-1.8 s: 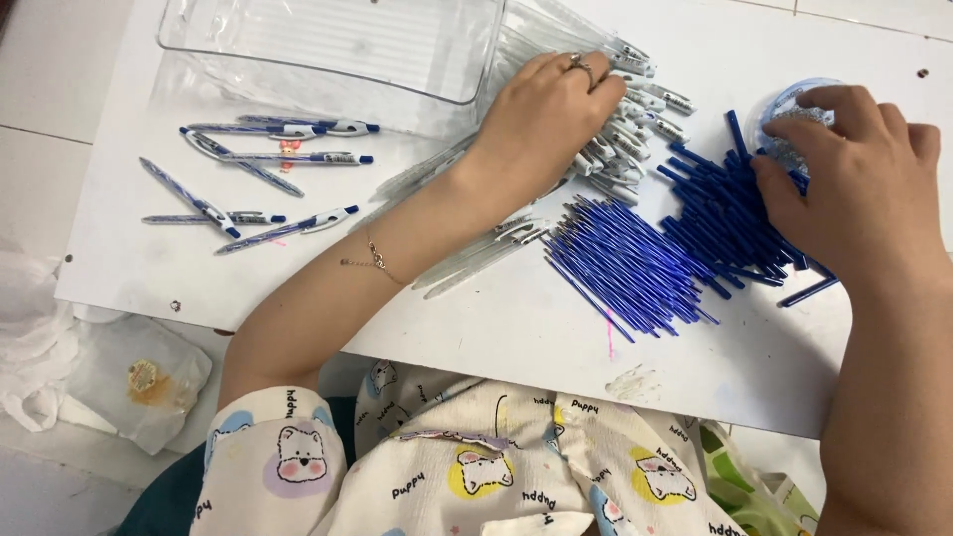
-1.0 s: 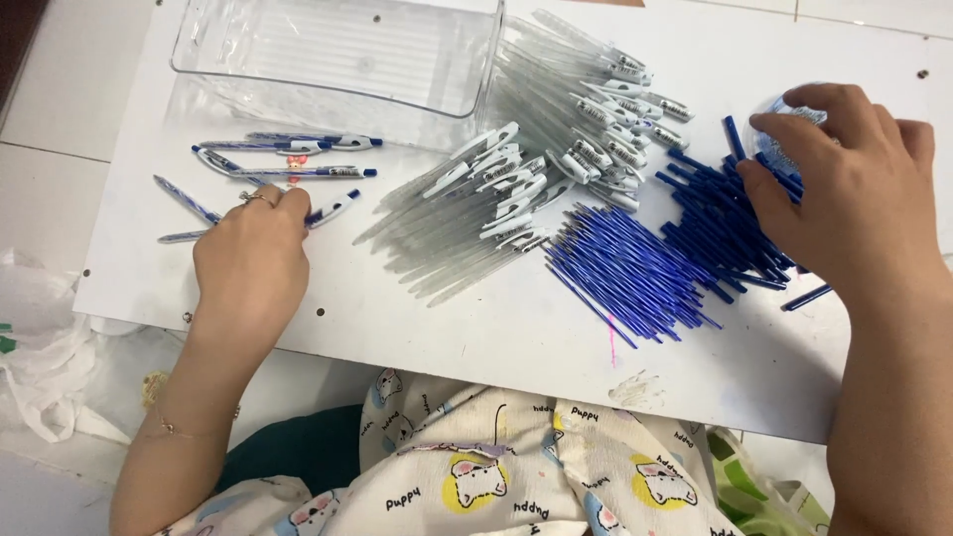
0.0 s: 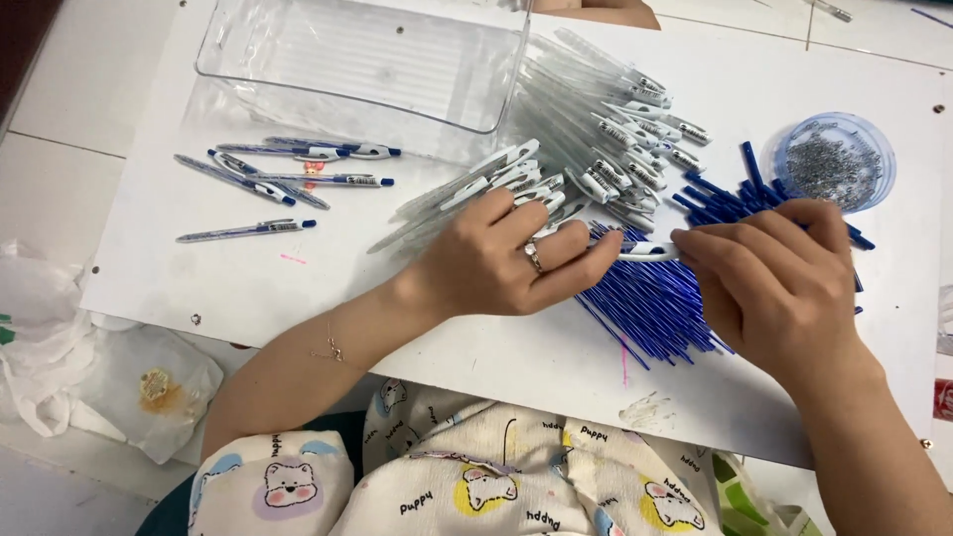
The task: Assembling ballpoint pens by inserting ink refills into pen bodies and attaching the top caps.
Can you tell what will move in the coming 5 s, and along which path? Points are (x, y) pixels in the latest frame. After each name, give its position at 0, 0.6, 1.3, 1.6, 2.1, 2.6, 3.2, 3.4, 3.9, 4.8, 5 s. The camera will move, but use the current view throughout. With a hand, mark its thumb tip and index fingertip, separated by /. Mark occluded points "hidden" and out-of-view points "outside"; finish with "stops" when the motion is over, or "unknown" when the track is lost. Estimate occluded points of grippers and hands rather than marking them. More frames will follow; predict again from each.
clear pen with white clip: (608, 253) (606, 259) (602, 247) (543, 168) (535, 182) (561, 215) (562, 230) (544, 198) (558, 226) (514, 127) (537, 156)
dark blue plunger tube: hidden (684, 263) (739, 195) (757, 174) (803, 206) hidden hidden hidden hidden hidden hidden
thin blue ink refill: hidden hidden hidden (639, 162) (614, 191) (644, 228) hidden hidden hidden hidden hidden
left hand: (586, 232)/(617, 236) (585, 240)/(603, 247) (580, 236)/(600, 239) (520, 162)/(538, 158) (490, 154)/(496, 187) (540, 195)/(551, 207) (555, 221)/(571, 214) (532, 164)/(534, 181) (550, 187)/(551, 207) (478, 86)/(502, 99) (523, 119)/(532, 134)
right hand: (687, 245)/(682, 244) (703, 276)/(682, 253) (682, 238)/(662, 233) (820, 172)/(782, 175) (830, 224)/(834, 233) (697, 260)/(704, 225) (671, 283)/(675, 283) (702, 304)/(714, 317) (643, 304)/(648, 260) (798, 173)/(805, 220) (827, 200)/(819, 186)

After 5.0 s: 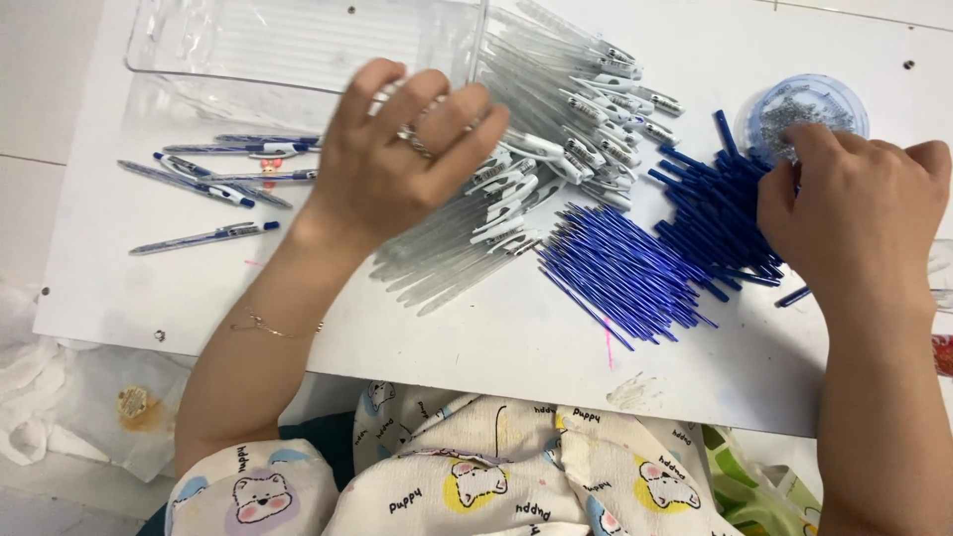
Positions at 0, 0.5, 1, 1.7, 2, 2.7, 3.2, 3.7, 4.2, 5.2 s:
clear pen with white clip: (503, 137) (529, 195) (610, 85) hidden hidden hidden hidden hidden hidden hidden
clear pen with white clip and printed label: (276, 177) (276, 177) (276, 177) (329, 166) (323, 156) (456, 218) (521, 242) (522, 234) (503, 161) (530, 236)
dark blue plunger tube: (351, 175) (351, 175) (351, 175) (357, 167) (356, 151) (518, 209) (586, 240) (604, 228) (786, 185) hidden
left hand: (487, 98)/(497, 114) (538, 182)/(549, 193) (294, 184)/(314, 155) (294, 173)/(321, 170) (298, 168)/(326, 161) (464, 226)/(522, 191) (537, 221)/(561, 238) (528, 221)/(587, 228) (468, 148)/(535, 168) (550, 245)/(580, 254)
right hand: (802, 165)/(793, 150) (582, 240)/(585, 218) (663, 94)/(667, 95) (743, 118)/(751, 129) (743, 122)/(749, 134) (790, 94)/(800, 84) (590, 244)/(593, 237) (627, 233)/(615, 235) (807, 182)/(811, 186) (581, 252)/(598, 237)

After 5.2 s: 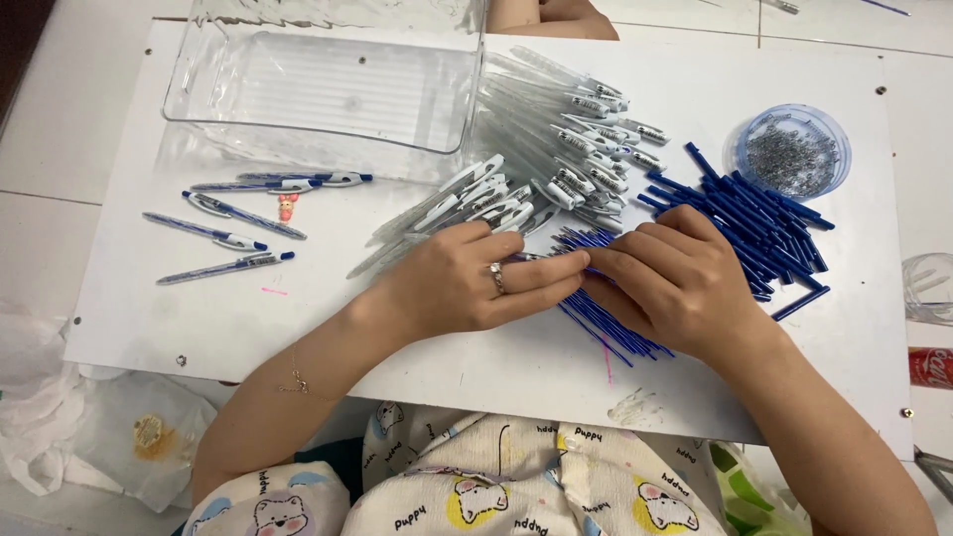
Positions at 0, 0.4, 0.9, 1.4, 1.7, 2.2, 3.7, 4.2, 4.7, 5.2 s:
clear pen with white clip and printed label: (521, 258) (487, 244) (464, 233) (384, 160) (402, 210) (468, 254) (508, 240) (582, 162) hidden hidden
left hand: (547, 268)/(574, 275) (547, 262)/(557, 276) (526, 240)/(546, 265) (456, 156)/(485, 153) (503, 205)/(536, 211) (534, 270)/(545, 289) (559, 269)/(567, 270) (414, 174)/(395, 167) (268, 242)/(299, 217) (279, 241)/(311, 222)
right hand: (576, 273)/(592, 259) (569, 261)/(575, 245) (584, 267)/(601, 274) (658, 301)/(679, 312) (609, 293)/(630, 273) (565, 293)/(569, 287) (576, 265)/(580, 254) (629, 184)/(643, 192) (622, 179)/(636, 184) (619, 182)/(636, 180)

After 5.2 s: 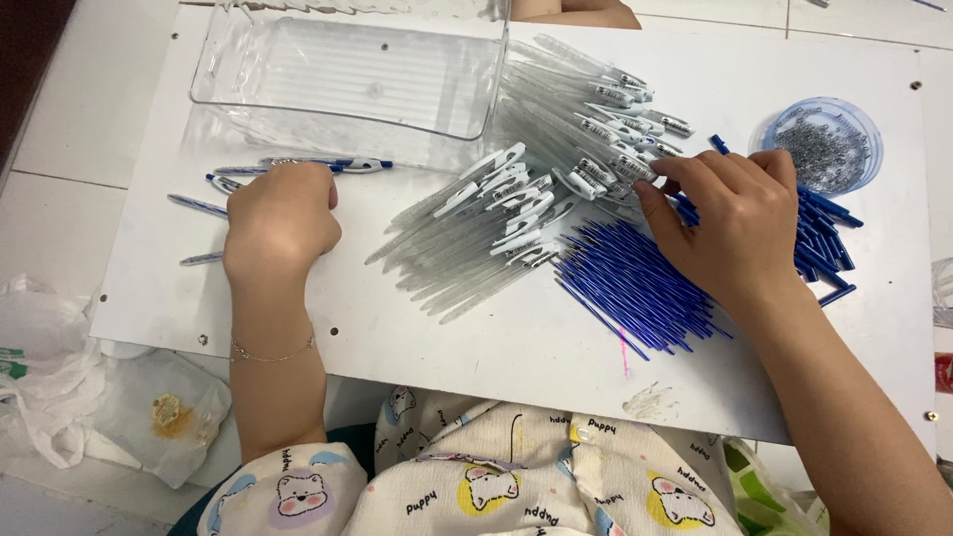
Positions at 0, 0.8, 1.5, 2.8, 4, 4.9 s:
clear pen with white clip: (328, 162) (344, 165) (356, 191) (494, 194) (475, 176) (452, 166)
clear pen with white clip and blue button: (246, 170) (240, 171) (255, 159) (291, 155) stops
dark blue plunger tube: (386, 164) (387, 166) (392, 194) (536, 197) (709, 174) hidden
left hand: (296, 229)/(328, 211) (337, 200)/(331, 176) (341, 190)/(344, 186) (450, 178)/(501, 181) (479, 167)/(537, 179) (484, 172)/(523, 190)
right hand: (638, 176)/(655, 175) (637, 178)/(655, 174) (638, 178)/(655, 174) (651, 166)/(658, 151) (735, 191)/(753, 220) (686, 201)/(655, 186)

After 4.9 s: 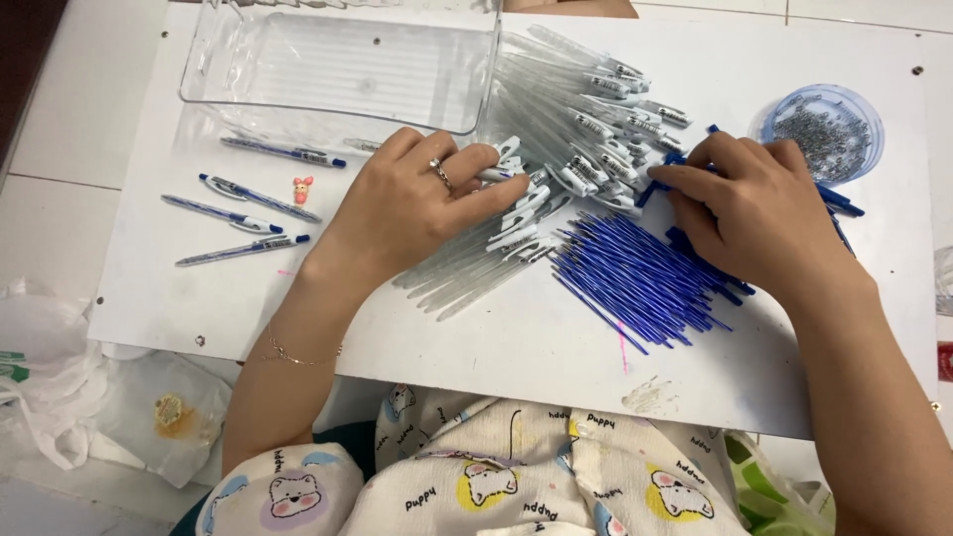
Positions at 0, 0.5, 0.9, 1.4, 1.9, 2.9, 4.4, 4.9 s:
clear pen with white clip: (439, 161) (444, 165) (443, 167) (449, 174) (483, 212) (385, 152) (403, 159) (479, 196)
left hand: (479, 166)/(518, 184) (484, 172)/(520, 188) (487, 174)/(520, 189) (512, 200)/(544, 220) (562, 276)/(567, 271) (494, 183)/(507, 200) (507, 180)/(526, 192) (499, 183)/(512, 203)
right hand: (685, 192)/(654, 177) (679, 186)/(676, 176) (663, 196)/(651, 178) (685, 193)/(694, 173) (567, 281)/(579, 284) (649, 284)/(694, 298) (740, 156)/(745, 177) (774, 173)/(804, 146)

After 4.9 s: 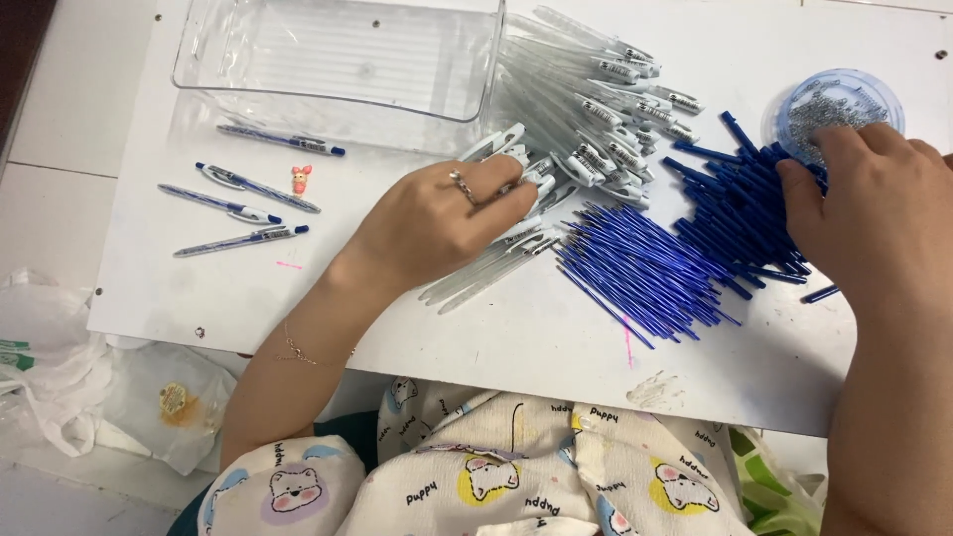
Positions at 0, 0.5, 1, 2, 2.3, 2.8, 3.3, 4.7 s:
left hand: (504, 173)/(518, 194) (508, 174)/(512, 200) (476, 338)/(473, 304) (436, 274)/(457, 296) (429, 275)/(455, 288) (464, 268)/(457, 294) (310, 201)/(326, 178) (283, 210)/(312, 187)
right hand: (789, 162)/(822, 135) (796, 163)/(818, 136) (781, 171)/(811, 137) (774, 182)/(809, 147) (772, 183)/(807, 147) (774, 184)/(805, 150) (781, 184)/(785, 150) (826, 164)/(825, 156)

